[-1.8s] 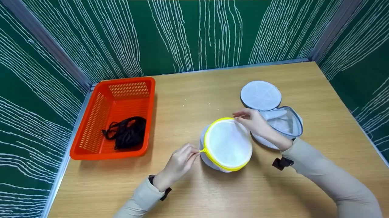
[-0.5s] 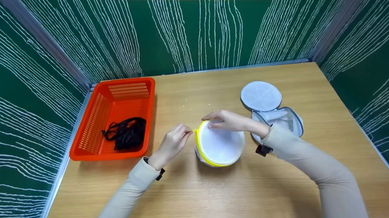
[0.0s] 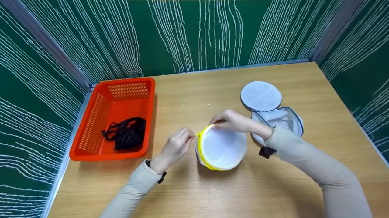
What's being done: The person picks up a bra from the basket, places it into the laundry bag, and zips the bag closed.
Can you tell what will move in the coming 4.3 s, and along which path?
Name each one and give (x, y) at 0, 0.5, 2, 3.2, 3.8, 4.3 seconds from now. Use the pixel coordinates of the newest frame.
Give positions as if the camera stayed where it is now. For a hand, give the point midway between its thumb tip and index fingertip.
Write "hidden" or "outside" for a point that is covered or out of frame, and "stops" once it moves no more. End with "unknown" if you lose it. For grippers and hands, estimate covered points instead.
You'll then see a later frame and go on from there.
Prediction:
white mesh laundry bag with yellow zipper: (221, 147) (223, 140) (223, 137) (217, 135) (216, 138) (220, 136)
left hand: (203, 135) (203, 143) (205, 151) (195, 130) (196, 125) (199, 135)
right hand: (219, 126) (225, 116) (233, 114) (210, 115) (214, 115) (221, 112)

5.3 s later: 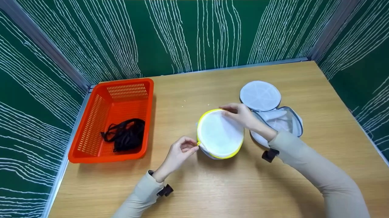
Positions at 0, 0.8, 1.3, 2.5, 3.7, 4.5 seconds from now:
white mesh laundry bag with yellow zipper: (220, 134) (220, 134) (220, 134) (217, 118) (207, 87) (205, 86)
left hand: (205, 144) (204, 136) (206, 135) (201, 115) (196, 84) (194, 83)
right hand: (229, 109) (250, 122) (249, 126) (246, 103) (233, 75) (230, 76)

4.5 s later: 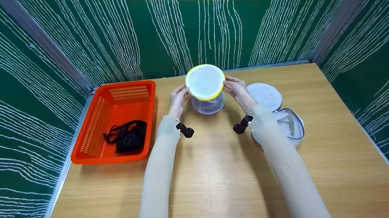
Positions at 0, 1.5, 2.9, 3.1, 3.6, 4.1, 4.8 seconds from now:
white mesh laundry bag with gray zipper: (283, 121) (283, 121) (283, 121) (283, 121) (270, 124) (269, 125) (265, 128)
left hand: (195, 85) (197, 98) (262, 122) (267, 123) (272, 125) (272, 126) (266, 121)
right hand: (232, 78) (252, 85) (300, 103) (301, 106) (299, 113) (296, 119) (296, 117)

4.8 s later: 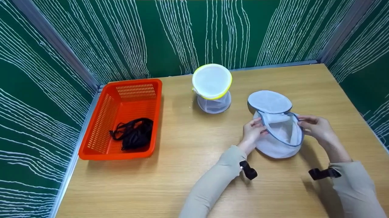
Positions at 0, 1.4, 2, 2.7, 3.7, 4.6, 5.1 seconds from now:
white mesh laundry bag with gray zipper: (277, 127) (262, 137) (246, 142) (229, 144) (220, 145) (219, 148) (219, 148)
left hand: (272, 122) (249, 128) (232, 136) (213, 142) (203, 145) (194, 146) (173, 124)
right hand: (304, 118) (298, 130) (281, 137) (265, 138) (256, 140) stops

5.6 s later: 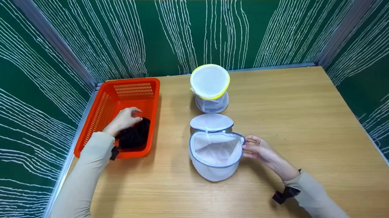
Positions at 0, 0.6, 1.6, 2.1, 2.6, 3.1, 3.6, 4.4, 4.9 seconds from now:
black bra: (134, 135) (134, 135) (136, 131) (134, 128) (132, 123) (132, 115) (132, 105) (139, 87) (161, 88)
left hand: (150, 114) (151, 125) (145, 131) (139, 125) (137, 120) (137, 112) (135, 102) (141, 90) (159, 96)

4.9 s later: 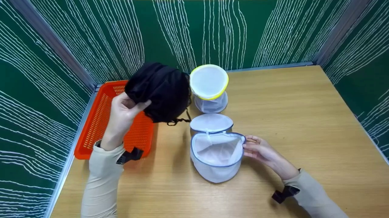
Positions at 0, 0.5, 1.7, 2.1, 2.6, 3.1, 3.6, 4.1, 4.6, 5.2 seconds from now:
white mesh laundry bag with gray zipper: (216, 150) (217, 151) (220, 162) (219, 165) (218, 171) (219, 164) (217, 155) (216, 151) stops
black bra: (160, 93) (185, 107) (208, 137) (212, 143) (215, 151) (211, 149) (214, 158) (215, 155) (218, 153) (218, 153)
left hand: (158, 97) (179, 110) (204, 135) (207, 141) (210, 146) (210, 145) (213, 155) (215, 148) (219, 148) (217, 153)

